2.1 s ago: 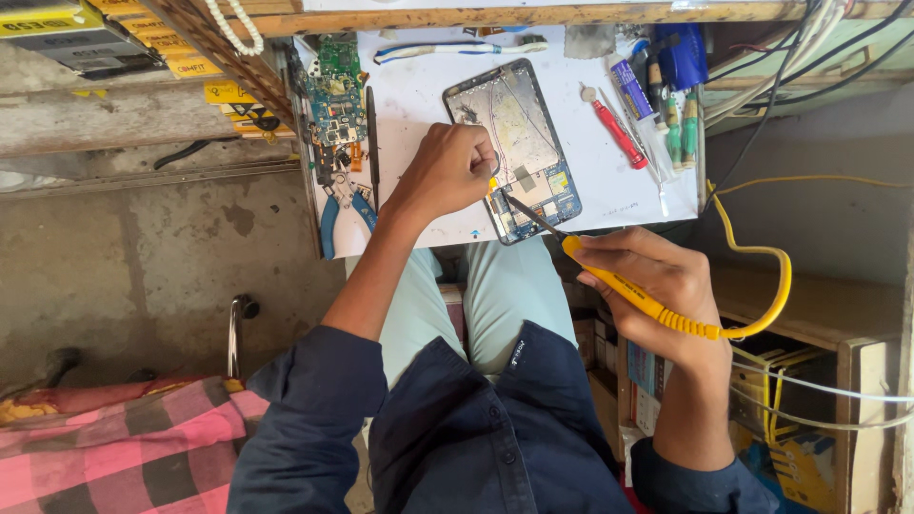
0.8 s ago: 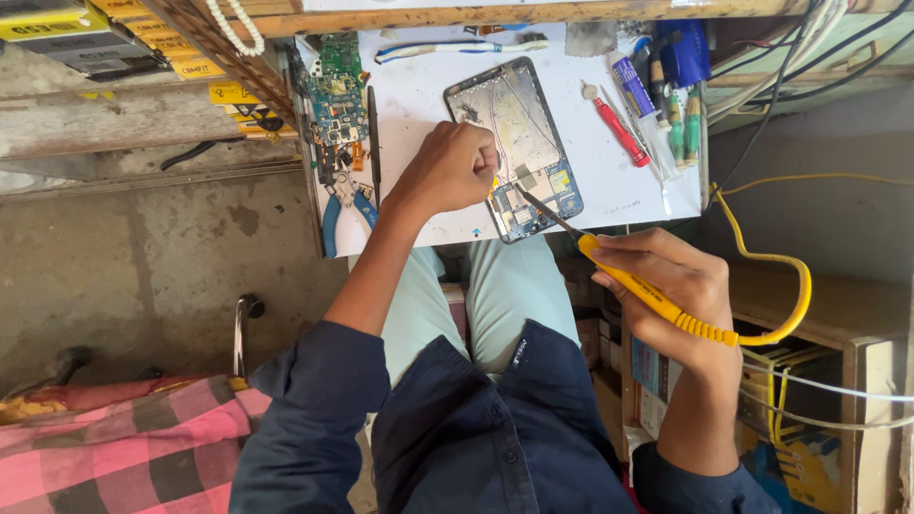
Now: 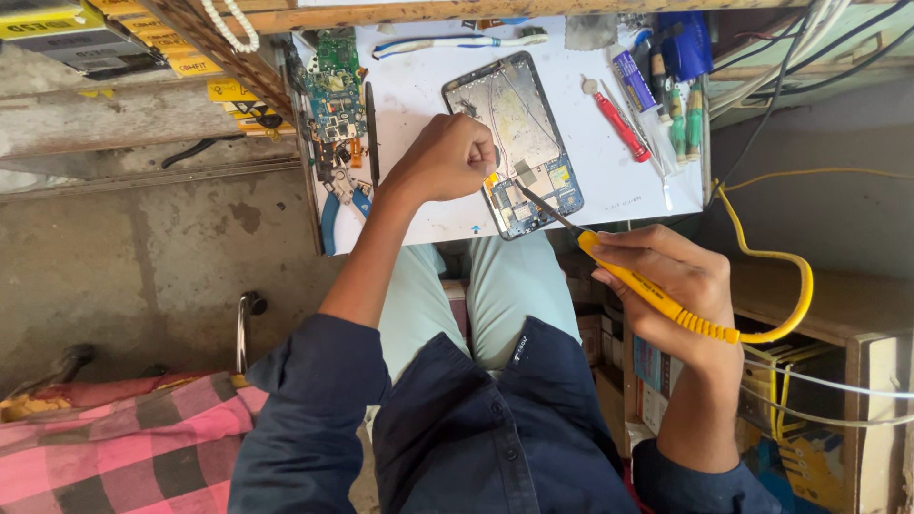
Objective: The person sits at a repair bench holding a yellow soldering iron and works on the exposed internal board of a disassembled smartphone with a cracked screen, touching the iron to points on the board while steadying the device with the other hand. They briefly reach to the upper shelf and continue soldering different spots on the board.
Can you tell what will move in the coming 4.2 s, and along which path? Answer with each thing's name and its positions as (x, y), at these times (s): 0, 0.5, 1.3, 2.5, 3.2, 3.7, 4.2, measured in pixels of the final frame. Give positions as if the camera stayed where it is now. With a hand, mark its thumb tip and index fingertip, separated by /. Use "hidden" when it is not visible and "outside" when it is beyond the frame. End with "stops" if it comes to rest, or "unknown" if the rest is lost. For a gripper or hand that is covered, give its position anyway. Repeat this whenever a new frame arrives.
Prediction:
left hand: (474, 171)/(481, 171) (503, 169)/(500, 166) (477, 172)/(483, 170) (482, 172)/(485, 171) stops

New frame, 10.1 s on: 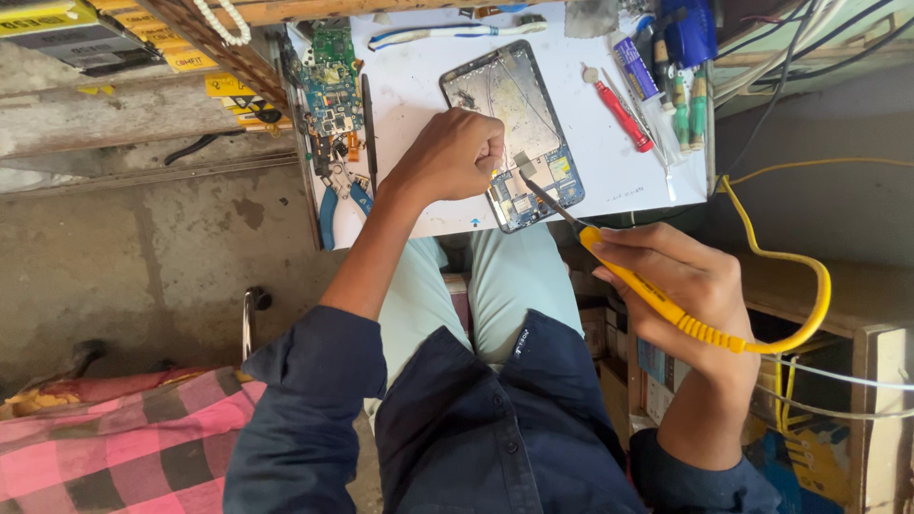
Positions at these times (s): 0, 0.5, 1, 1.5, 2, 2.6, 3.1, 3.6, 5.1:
yellow soldering iron: (643, 288) (692, 286) (693, 289) (705, 302) (716, 306) (690, 262) (712, 264) (705, 233) (757, 213)
thin jumper wire: (504, 157) (505, 156) (521, 112) (496, 114) (429, 141) stops
left hand: (482, 163)/(487, 159) (492, 159)/(487, 155) (528, 91)/(525, 85) (493, 90)/(489, 72) (444, 158)/(428, 162) (418, 213)/(408, 218) (402, 204)/(400, 197) (404, 222)/(381, 204) (439, 213)/(430, 201)
right hand: (605, 270)/(601, 245) (645, 267)/(663, 242) (642, 273)/(664, 249) (666, 284)/(689, 260) (685, 287)/(704, 266) (676, 249)/(684, 227) (702, 262)/(707, 233) (698, 233)/(697, 206) (750, 218)/(752, 198)

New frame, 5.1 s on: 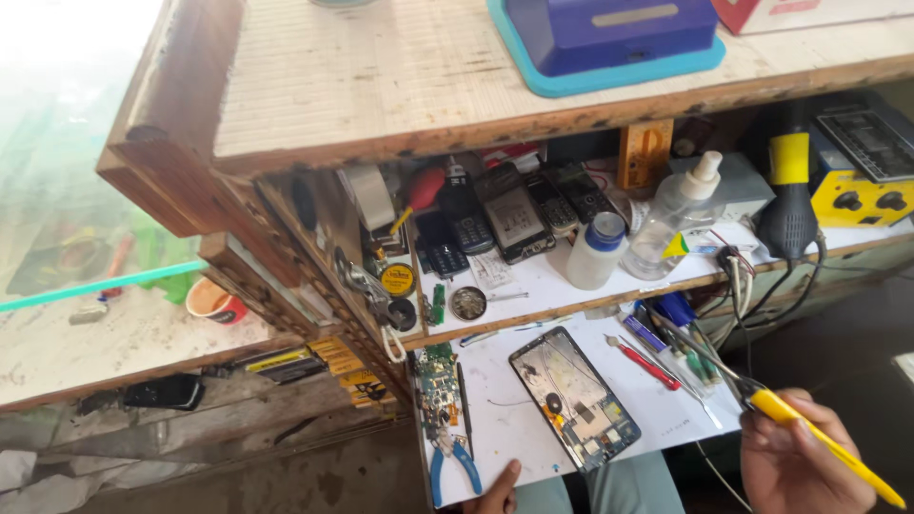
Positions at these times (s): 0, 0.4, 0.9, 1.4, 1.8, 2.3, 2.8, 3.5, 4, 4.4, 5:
yellow soldering iron: (811, 433) (750, 444) (739, 481) (732, 490) (724, 491) (720, 500) (722, 499) (734, 503) (749, 508) stops
thin jumper wire: (508, 404) (508, 404) (508, 404) (548, 404) hidden hidden hidden (560, 386) (568, 389) hidden hidden
left hand: (516, 467)/(504, 455) (504, 462)/(495, 453) (530, 424)/(521, 430) (548, 414)/(548, 392) (540, 415)/(556, 389) (538, 421)/(545, 420) (557, 417)/(552, 411) (553, 369)/(555, 361) (569, 371)/(568, 367) (558, 358)/(557, 342) (529, 362)/(522, 359)
right hand: (808, 438)/(798, 419) (746, 447)/(736, 427) (719, 479)/(715, 455) (712, 485)/(711, 461) (702, 487)/(699, 464) (699, 494)/(696, 471) (700, 494)/(699, 470) (711, 496)/(711, 475) (730, 501)/(727, 477) stops

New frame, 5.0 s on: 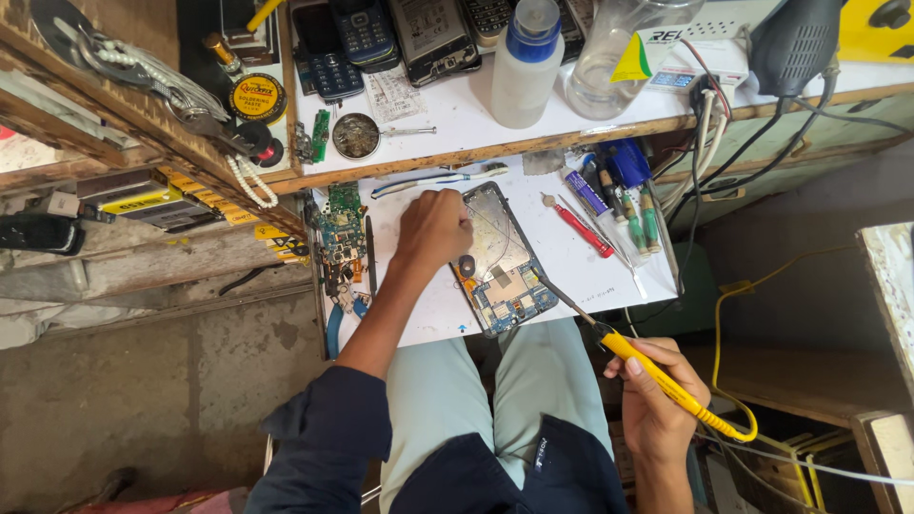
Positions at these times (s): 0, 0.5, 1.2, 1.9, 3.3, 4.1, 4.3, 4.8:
yellow soldering iron: (650, 371) (644, 370) (651, 374) (640, 372) hidden (639, 376) (637, 377) (624, 371)
small round black component: (467, 266) (467, 266) (467, 266) (468, 262) (443, 233) hidden hidden hidden
left hand: (466, 223)/(458, 219) (469, 212)/(464, 211) (517, 212)/(515, 198) (464, 272)/(453, 264) (428, 231)/(422, 216) (455, 271)/(465, 268) (454, 274)/(466, 266) (471, 271)/(469, 267)

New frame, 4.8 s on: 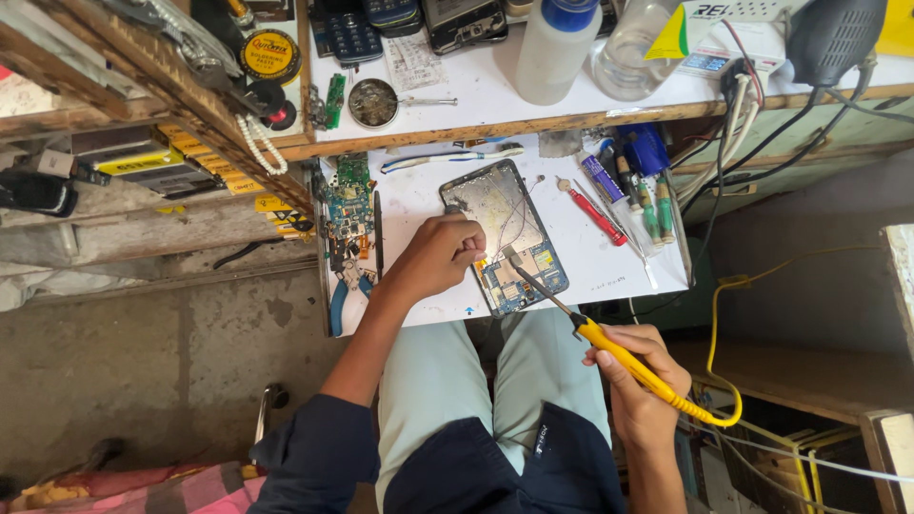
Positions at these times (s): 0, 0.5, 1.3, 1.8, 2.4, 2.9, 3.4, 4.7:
yellow soldering iron: (628, 361) (615, 365) (610, 369) (602, 370) (601, 369) (600, 373) (601, 374) (605, 357)
right hand: (603, 356)/(608, 336) (586, 358)/(589, 338) (579, 359)/(583, 339) (571, 358)/(576, 340) (571, 358)/(572, 340) (572, 361)/(569, 341) (575, 362)/(569, 342) (571, 348)/(569, 325)

